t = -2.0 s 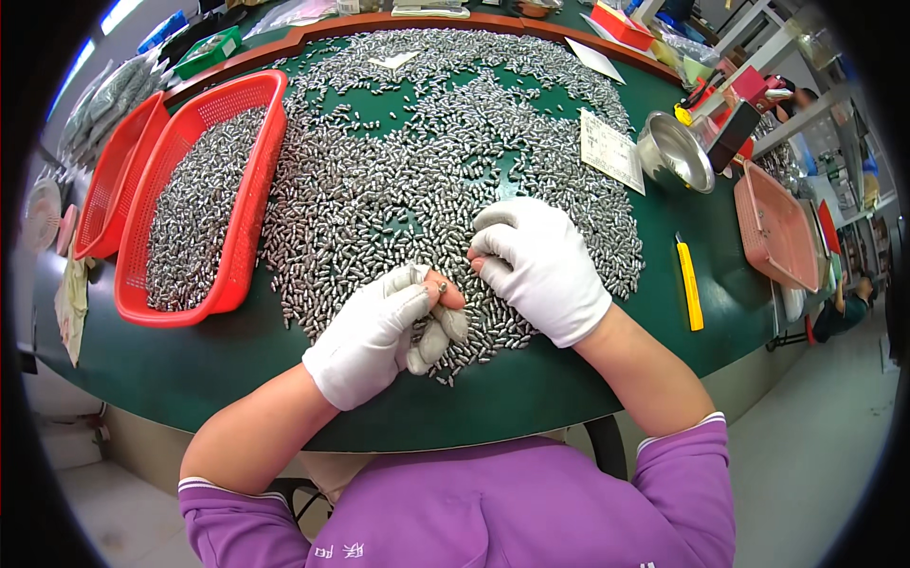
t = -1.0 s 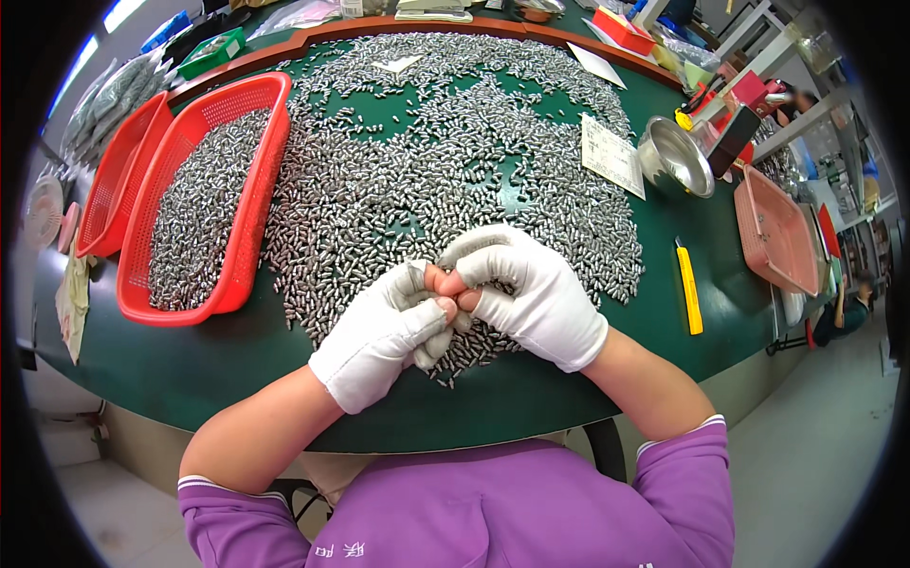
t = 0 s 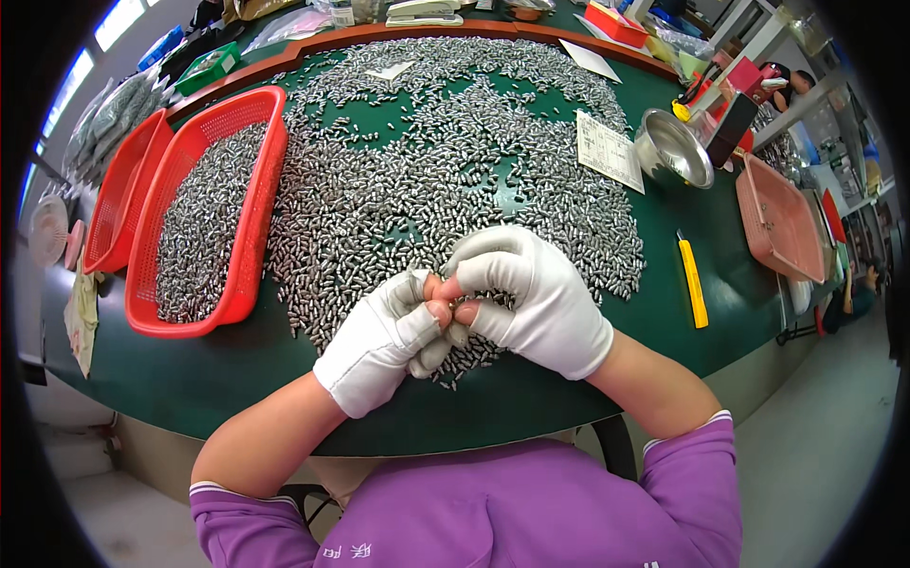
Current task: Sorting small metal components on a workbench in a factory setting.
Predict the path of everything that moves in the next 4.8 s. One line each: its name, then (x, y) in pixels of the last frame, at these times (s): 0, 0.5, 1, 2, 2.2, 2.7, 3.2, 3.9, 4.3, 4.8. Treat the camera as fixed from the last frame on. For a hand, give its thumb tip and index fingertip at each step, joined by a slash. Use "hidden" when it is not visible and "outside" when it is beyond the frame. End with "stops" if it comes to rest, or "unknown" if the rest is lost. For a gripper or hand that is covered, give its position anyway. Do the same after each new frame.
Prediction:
small silver metal pellet: (454, 302) (447, 302) (436, 289) hidden hidden hidden hidden hidden hidden hidden
small silver metal pellet: hidden hidden hidden hidden (461, 300) (454, 278) (444, 294) hidden hidden hidden
left hand: (441, 298)/(443, 306) (435, 285)/(443, 304) (429, 279)/(435, 295) (423, 283)/(432, 288) (424, 282)/(435, 289) (433, 292)/(443, 289) (440, 292)/(447, 297) (450, 311)/(461, 303) (447, 303)/(455, 304) (444, 295)/(456, 305)
right hand: (461, 314)/(456, 287) (459, 314)/(453, 288) (489, 268)/(486, 251) (479, 293)/(484, 282) (473, 299)/(470, 286) (467, 282)/(472, 271) (486, 270)/(481, 253) (461, 309)/(473, 285) (459, 326)/(465, 293) (495, 267)/(504, 253)

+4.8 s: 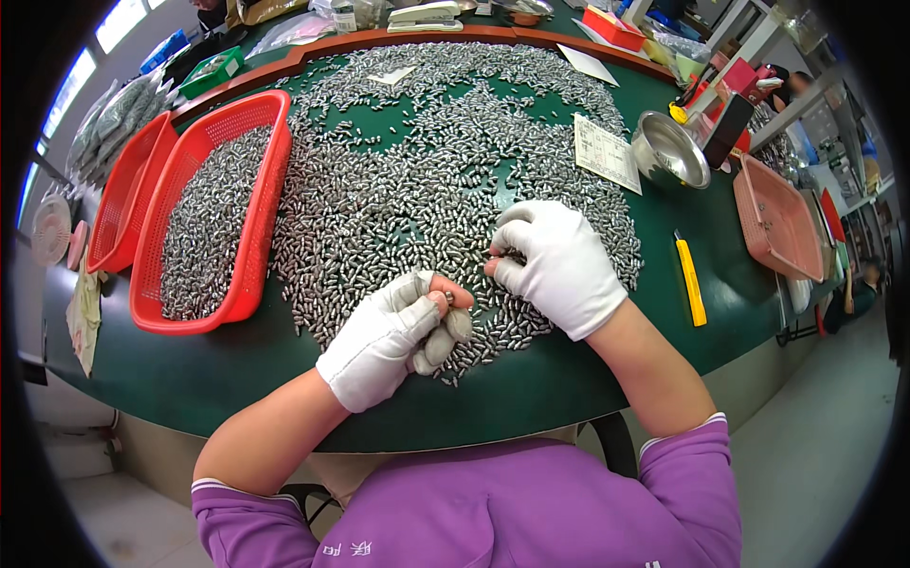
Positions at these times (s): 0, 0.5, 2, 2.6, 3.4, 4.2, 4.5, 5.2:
left hand: (448, 292)/(459, 302) (450, 299)/(454, 295) (451, 299)/(455, 301) (442, 283)/(456, 293) (406, 257)/(418, 279) (425, 271)/(435, 272) (423, 270)/(436, 271) (453, 296)/(459, 295)
right hand: (498, 266)/(506, 253) (485, 269)/(494, 258) (471, 304)/(483, 291) (550, 183)/(557, 181) (696, 140)/(673, 143) (507, 250)/(509, 237) (491, 264)/(495, 252) (462, 292)/(460, 282)

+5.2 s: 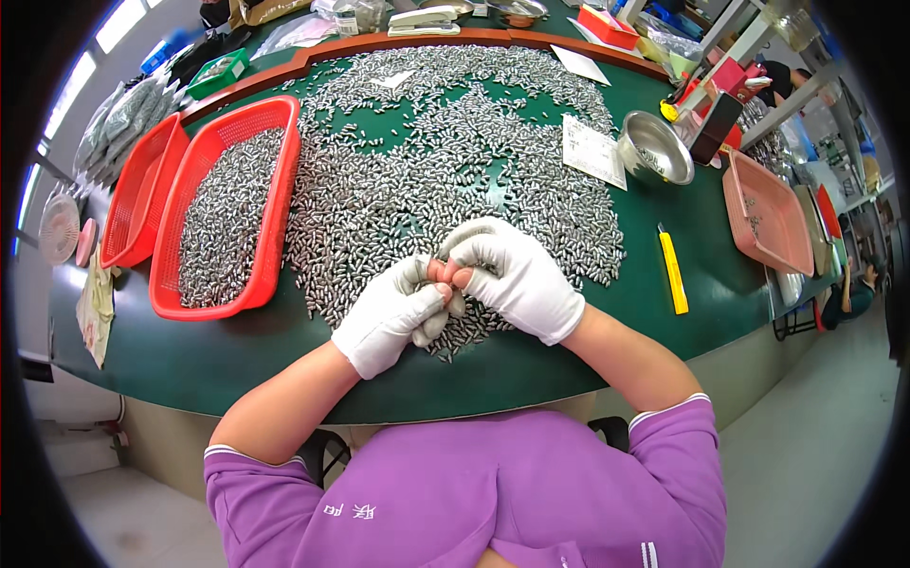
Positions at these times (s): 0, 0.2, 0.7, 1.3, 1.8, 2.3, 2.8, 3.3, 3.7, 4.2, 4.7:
left hand: (446, 283)/(451, 282) (439, 277)/(444, 281) (434, 275)/(444, 280) (424, 271)/(437, 266) (419, 264)/(434, 262) (443, 280)/(446, 279) (448, 282)/(452, 286) (439, 277)/(444, 279) (440, 281)/(441, 279) (430, 272)/(439, 268) (438, 283)/(440, 276)
right hand: (453, 279)/(452, 270) (463, 273)/(461, 261) (468, 278)/(462, 265) (478, 272)/(479, 262) (481, 282)/(480, 271) (465, 280)/(473, 261) (463, 282)/(465, 267) (462, 284)/(464, 270) (464, 284)/(464, 268) (482, 280)/(484, 273) (479, 278)/(480, 268)

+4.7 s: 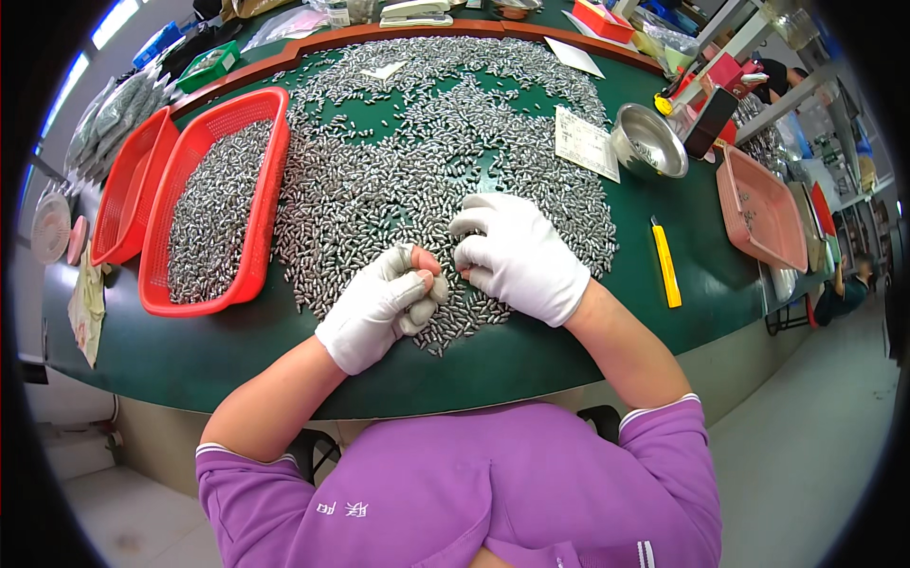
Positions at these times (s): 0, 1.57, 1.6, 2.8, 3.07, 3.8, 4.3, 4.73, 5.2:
small silver metal pellet: hidden (440, 278) (440, 278) (424, 264) hidden hidden hidden hidden hidden
left hand: (430, 275)/(431, 268) (436, 274)/(437, 282) (436, 273)/(437, 282) (425, 268)/(430, 265) (424, 270)/(430, 264) (435, 273)/(440, 274) (426, 267)/(430, 273) (417, 263)/(423, 255) (386, 231)/(414, 233)
right hand: (471, 270)/(472, 260) (448, 281)/(452, 265) (449, 281)/(452, 265) (479, 265)/(480, 257) (470, 271)/(471, 260) (450, 280)/(448, 262) (454, 275)/(459, 257) (505, 200)/(484, 184) (488, 217)/(474, 197)

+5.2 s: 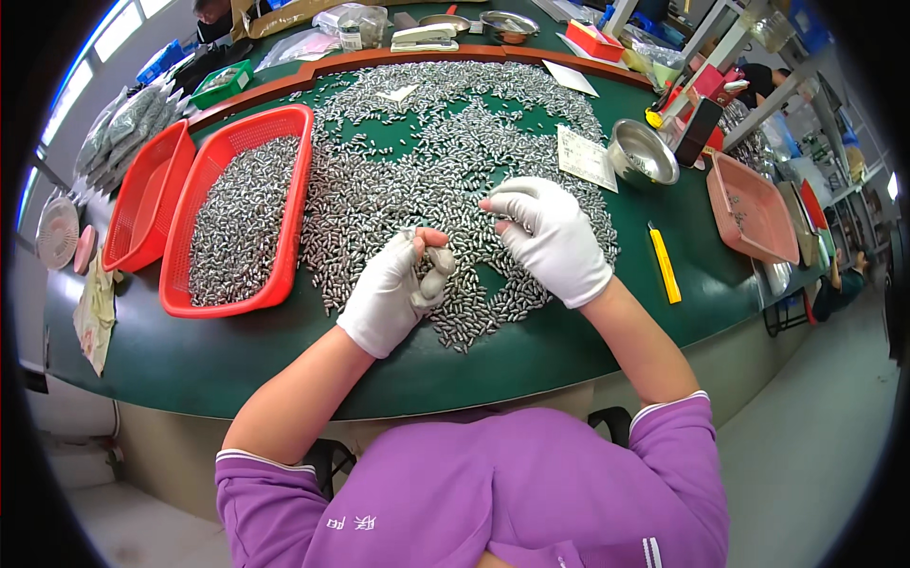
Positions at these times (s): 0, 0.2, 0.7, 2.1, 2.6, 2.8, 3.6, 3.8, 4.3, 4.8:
left hand: (415, 237)/(439, 240) (420, 241)/(445, 239) (424, 242)/(453, 243) (448, 227)/(464, 240) (450, 228)/(468, 237) (446, 227)/(461, 234) (444, 228)/(458, 237) (443, 230)/(457, 237) (442, 230)/(458, 238) (461, 242)/(469, 247)
right hand: (504, 225)/(492, 207) (475, 258)/(464, 246) (464, 269)/(457, 266) (524, 188)/(535, 162) (480, 230)/(476, 217) (491, 231)/(478, 207) (487, 253)/(489, 245) (485, 246)/(487, 243) (477, 240)/(477, 235) (468, 247)/(462, 234)

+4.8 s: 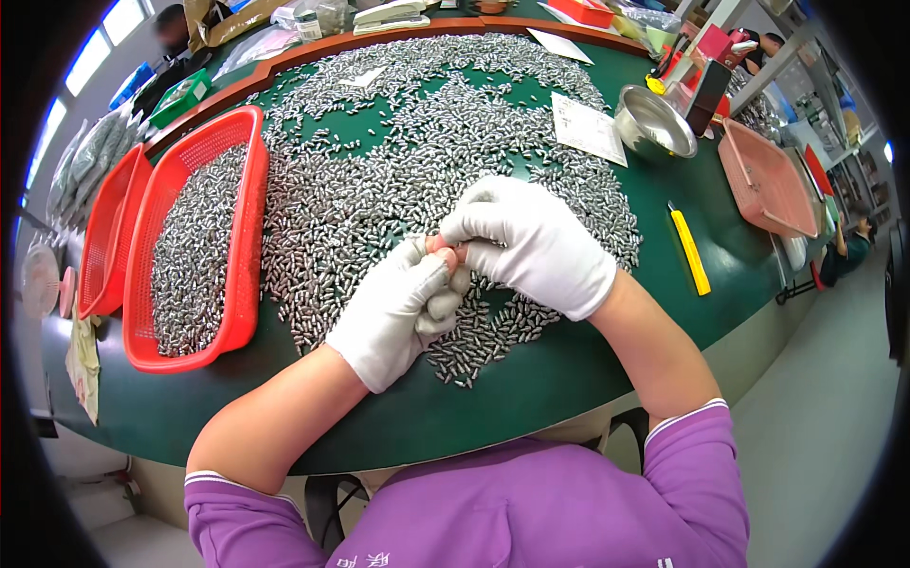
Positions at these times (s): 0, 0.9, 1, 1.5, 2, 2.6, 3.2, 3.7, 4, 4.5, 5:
left hand: (451, 251)/(462, 255) (441, 246)/(449, 255) (441, 246)/(449, 254) (437, 249)/(452, 243) (446, 253)/(452, 252) (447, 253)/(452, 252) (446, 252)/(451, 255) (439, 252)/(448, 245) (445, 260)/(450, 242) (440, 259)/(447, 248) (443, 253)/(441, 244)
right hand: (460, 256)/(451, 240) (465, 242)/(464, 226) (465, 244)/(462, 228) (494, 221)/(496, 212) (471, 239)/(472, 227) (463, 254)/(455, 240) (465, 248)/(464, 237) (484, 220)/(480, 211) (477, 236)/(476, 228) (474, 237)/(480, 231) (446, 249)/(441, 242)

